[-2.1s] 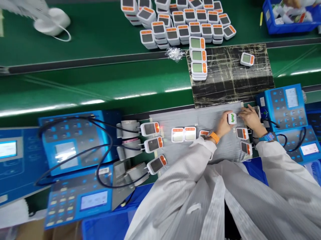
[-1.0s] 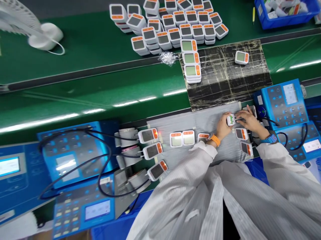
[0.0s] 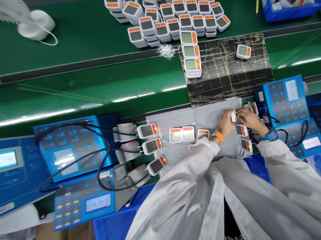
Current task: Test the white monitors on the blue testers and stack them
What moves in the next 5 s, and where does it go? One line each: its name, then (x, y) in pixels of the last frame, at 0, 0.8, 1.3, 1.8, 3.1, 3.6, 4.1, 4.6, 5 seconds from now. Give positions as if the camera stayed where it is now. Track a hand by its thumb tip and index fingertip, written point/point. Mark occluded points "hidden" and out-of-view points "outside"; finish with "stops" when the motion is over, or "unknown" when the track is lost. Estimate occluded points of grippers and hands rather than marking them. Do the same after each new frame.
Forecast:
white monitor with orange buttons: (242, 130) (243, 129) (239, 130) (240, 90) (233, 56) (233, 56) (233, 56) (237, 46) (240, 44)
white monitor with orange buttons: (246, 145) (246, 145) (246, 145) (246, 145) (250, 143) (242, 136) (231, 76) (226, 55) (232, 54)
white monitor with orange buttons: (244, 51) (244, 51) (244, 51) (244, 51) (244, 51) (244, 51) (244, 51) (247, 36) (245, 36)
left hand: (233, 120)/(235, 110) (242, 135)/(243, 123) (238, 136)/(237, 122) (232, 131)/(232, 123) (248, 151)/(250, 139) (237, 142)/(242, 129) (206, 122)/(201, 114) (188, 138)/(174, 134) (187, 137)/(173, 134)
right hand: (238, 117)/(237, 118) (249, 129)/(245, 127) (247, 126)/(245, 122) (240, 86)/(244, 87) unknown

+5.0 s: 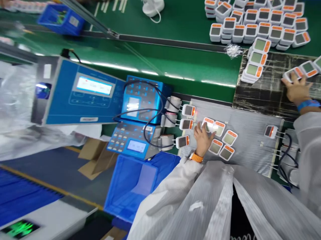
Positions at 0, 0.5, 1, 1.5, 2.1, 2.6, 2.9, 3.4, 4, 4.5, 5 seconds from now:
white monitor with orange buttons: (308, 69) (315, 69) outside stops
white monitor with orange buttons: (292, 75) (304, 76) stops
white monitor with orange buttons: (318, 63) outside outside stops
white monitor with orange buttons: (208, 125) (207, 124) (252, 143) (263, 150) (263, 151) (264, 151) (264, 151) (272, 156) (269, 154) stops
white monitor with orange buttons: (218, 128) (218, 128) (218, 128) (218, 128) (218, 128) (218, 128) (218, 128) (218, 128) (228, 136) (257, 166) (261, 167)
left hand: (215, 131)/(205, 123) (214, 128)/(211, 120) (248, 147)/(256, 137) (263, 156)/(263, 145) (263, 155)/(266, 147) (261, 156)/(265, 147) (263, 156)/(266, 147) (268, 158)/(273, 150) (229, 138)/(229, 126) (252, 170)/(261, 161) (258, 172)/(263, 163)
right hand: (285, 81)/(286, 91) (267, 93)/(269, 86) (251, 143)/(248, 139) (272, 149)/(267, 149) (270, 149)/(265, 148) (269, 153)/(263, 153) (270, 154)/(264, 153) (273, 156)/(267, 155) (239, 146)/(238, 139) (266, 171)/(265, 166) (270, 168)/(265, 163)

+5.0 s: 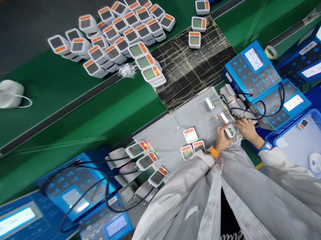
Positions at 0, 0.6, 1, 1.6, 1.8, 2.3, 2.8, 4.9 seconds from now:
left hand: (233, 137)/(228, 128) (233, 135)/(231, 126) (233, 135)/(232, 126) (234, 135)/(231, 126) (234, 135)/(231, 126) (237, 136)/(236, 125) (231, 139)/(231, 133) unknown
right hand: (237, 125)/(233, 125) (236, 124)/(234, 125) (235, 124)/(233, 126) (238, 128)/(234, 129) (237, 129)/(235, 129) (239, 129)/(237, 131) (235, 126)/(233, 127) unknown

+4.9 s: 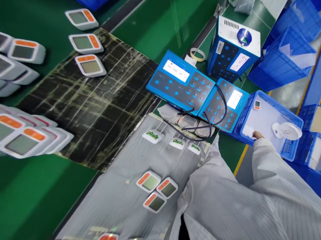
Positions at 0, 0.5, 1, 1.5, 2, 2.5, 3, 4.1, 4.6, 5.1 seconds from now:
white monitor with orange buttons: (148, 181) (148, 181) (148, 181) (127, 201) outside outside outside outside outside outside
white monitor with orange buttons: (109, 237) outside hidden hidden hidden hidden hidden hidden hidden hidden

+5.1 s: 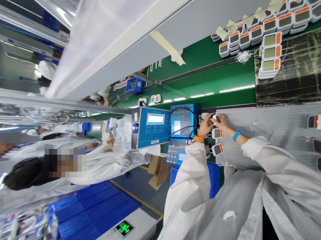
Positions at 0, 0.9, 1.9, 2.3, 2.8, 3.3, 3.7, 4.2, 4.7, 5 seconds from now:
white monitor with orange buttons: (217, 133) (217, 132) (290, 93) (296, 57) hidden hidden hidden outside hidden hidden
white monitor with orange buttons: (218, 149) (218, 149) (218, 149) (218, 149) (218, 149) (218, 149) (222, 146) (315, 75) hidden hidden
left hand: (216, 123)/(214, 116) (208, 133)/(211, 129) (208, 135)/(206, 132) (206, 138)/(206, 137) (203, 144)/(203, 143) (212, 151)/(215, 145) (214, 149)/(216, 149) (215, 147)/(215, 145) (213, 145)/(214, 144) (210, 136)/(212, 133)
right hand: (211, 120)/(217, 114) (221, 137)/(218, 128) (292, 94)/(296, 90) (303, 56)/(308, 54) unknown

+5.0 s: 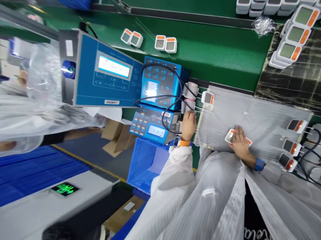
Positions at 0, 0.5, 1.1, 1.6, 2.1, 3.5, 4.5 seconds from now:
white monitor with orange buttons: (231, 136) (210, 113) (207, 114) (207, 114) (207, 113) stops
white monitor with orange buttons: (245, 142) hidden hidden hidden hidden (224, 140) (203, 132)
left hand: (194, 117)/(197, 113) (201, 110)/(203, 111) (202, 110)/(203, 111) (202, 115)/(202, 116) (203, 113)/(203, 116) (195, 131)/(196, 133) (195, 129)/(198, 130)
right hand: (229, 143)/(232, 133) (210, 107)/(207, 112) (205, 108)/(204, 112) (206, 108)/(204, 112) (204, 108)/(203, 113) (221, 144)/(222, 134) (202, 130)/(200, 131)

